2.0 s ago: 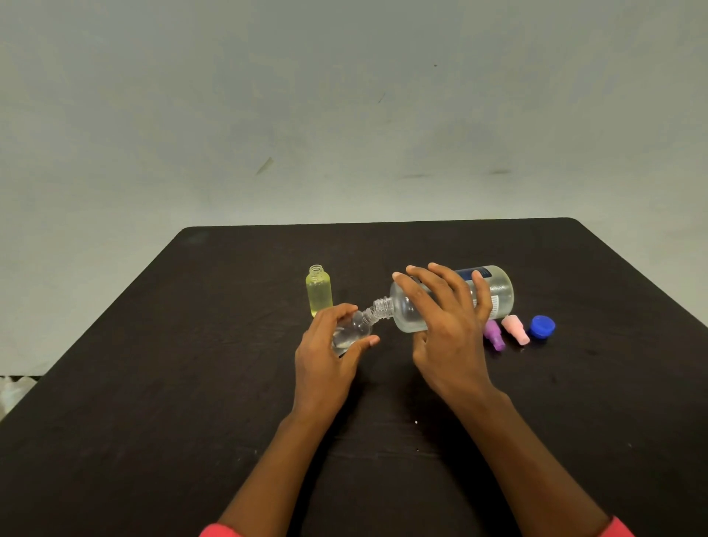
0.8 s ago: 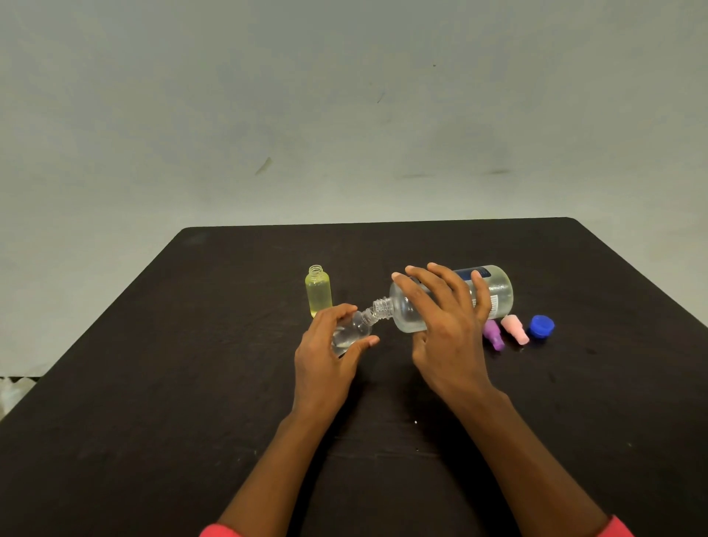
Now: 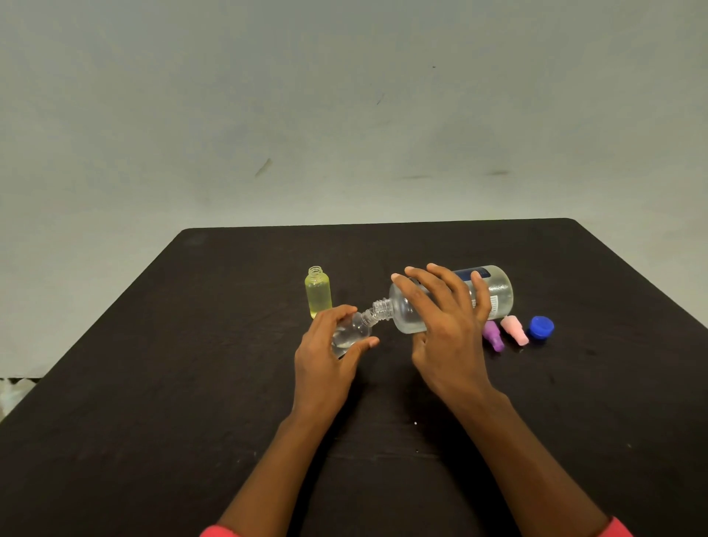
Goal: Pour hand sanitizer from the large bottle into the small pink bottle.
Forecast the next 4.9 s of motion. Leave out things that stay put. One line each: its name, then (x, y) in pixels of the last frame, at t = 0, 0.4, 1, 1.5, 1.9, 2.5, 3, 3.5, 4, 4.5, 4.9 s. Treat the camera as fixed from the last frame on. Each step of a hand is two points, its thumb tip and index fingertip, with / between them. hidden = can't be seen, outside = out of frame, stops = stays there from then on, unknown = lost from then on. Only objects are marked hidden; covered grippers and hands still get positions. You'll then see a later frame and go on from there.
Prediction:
large clear sanitizer bottle with blue label: (447, 299) (448, 299) (447, 298) (447, 298) (447, 297) (448, 298) (447, 297) (447, 297) (421, 302) (429, 304) (428, 304)
right hand: (424, 330)/(400, 272) (424, 330)/(400, 273) (426, 330)/(400, 272) (428, 329)/(400, 273) (427, 330)/(400, 273) (425, 331)/(399, 272) (426, 330)/(399, 273) (425, 328)/(399, 272) (396, 320)/(425, 261) (400, 302)/(456, 251) (398, 302)/(452, 253)

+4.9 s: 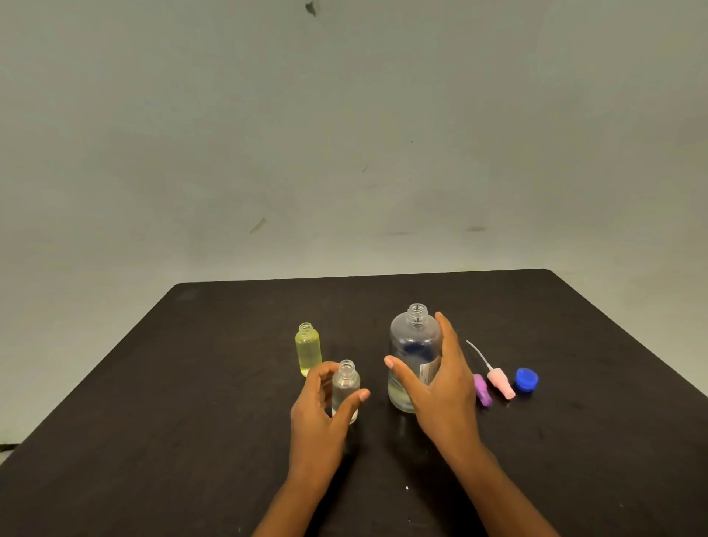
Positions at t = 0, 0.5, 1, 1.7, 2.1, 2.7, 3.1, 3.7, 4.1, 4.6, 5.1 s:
large clear sanitizer bottle with blue label: (415, 361) (415, 360) (414, 360) (415, 360) (413, 361) (407, 353) (420, 354) (428, 350) stops
right hand: (386, 360)/(435, 309) (386, 362)/(433, 312) (386, 362)/(433, 311) (387, 357)/(439, 309) (390, 361)/(427, 324) (383, 369)/(410, 318) (391, 376)/(399, 322) (403, 378)/(396, 323) (406, 377)/(396, 324) stops

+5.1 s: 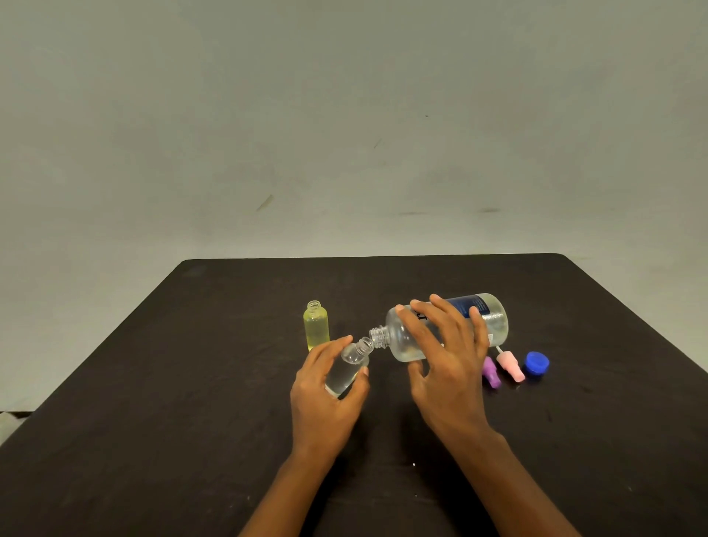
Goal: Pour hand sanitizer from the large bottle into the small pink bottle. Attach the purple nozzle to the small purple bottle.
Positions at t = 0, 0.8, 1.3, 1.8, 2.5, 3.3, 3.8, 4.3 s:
large clear sanitizer bottle with blue label: (442, 328) (443, 327) (442, 327) (433, 331) (423, 343) (423, 336) (424, 334) (430, 326)
small bottle of yellow liquid: (316, 327) (316, 327) (316, 327) (316, 327) (316, 327) (316, 327) (316, 327) (296, 342)
left hand: (366, 370)/(358, 337) (368, 369)/(357, 339) (367, 369)/(356, 338) (367, 368)/(352, 339) (359, 362)/(342, 342) (324, 334)/(298, 322) (331, 333)/(311, 309) (310, 346)/(291, 325)
right hand: (421, 358)/(406, 304) (423, 358)/(405, 304) (421, 357)/(405, 304) (405, 358)/(409, 301) (399, 338)/(441, 298) (417, 334)/(467, 302) (401, 352)/(462, 300) (408, 341)/(461, 298)

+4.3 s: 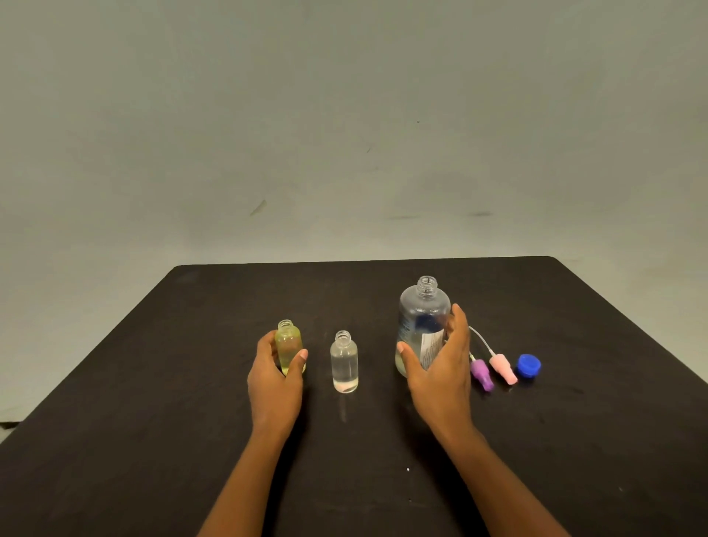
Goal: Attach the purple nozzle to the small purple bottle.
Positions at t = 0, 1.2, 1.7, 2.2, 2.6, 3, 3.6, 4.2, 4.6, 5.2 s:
small bottle of yellow liquid: (289, 348) (270, 357) (270, 356) (271, 351) (321, 374) (328, 380) (338, 387) (344, 395) (345, 390) (350, 394)
purple spray nozzle with tube: (481, 373) (481, 374) (502, 339) (448, 315) (425, 329) (426, 336) (363, 364) (368, 372) (358, 363) (363, 369)
left hand: (303, 352)/(284, 330) (289, 360)/(260, 337) (284, 357)/(263, 338) (290, 350)/(264, 331) (340, 382)/(321, 350) (347, 389)/(331, 354) (354, 397)/(344, 359) (364, 405)/(355, 362) stops
right hand: (401, 345)/(453, 301) (469, 350)/(489, 359) (491, 330)/(506, 330) (432, 323)/(439, 300) (417, 328)/(413, 315) (419, 337)/(411, 321) (353, 371)/(355, 343) (343, 380)/(367, 360) (360, 365)/(363, 330) (340, 384)/(364, 342)

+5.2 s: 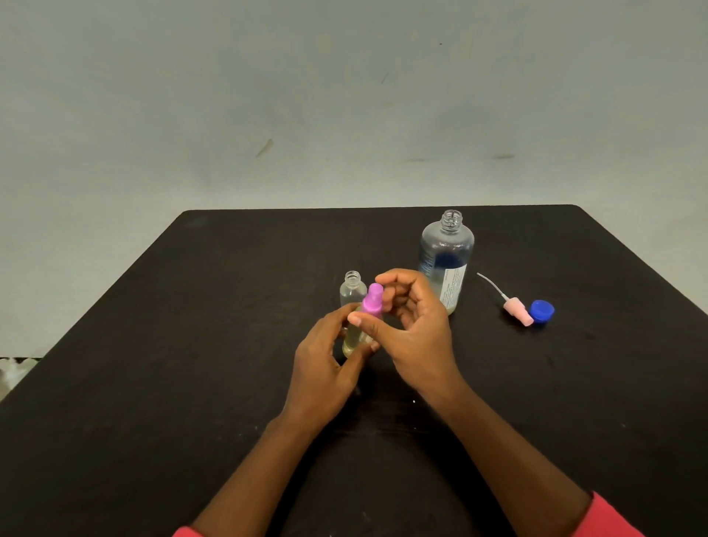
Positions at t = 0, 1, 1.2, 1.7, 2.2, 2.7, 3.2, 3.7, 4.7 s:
right hand: (349, 320)/(374, 280) (365, 311)/(365, 275) (358, 317)/(368, 280) (368, 309)/(368, 268) (361, 314)/(370, 275) (370, 305)/(363, 287) (368, 305)/(362, 294) (370, 299)/(359, 286) (364, 298)/(376, 296)

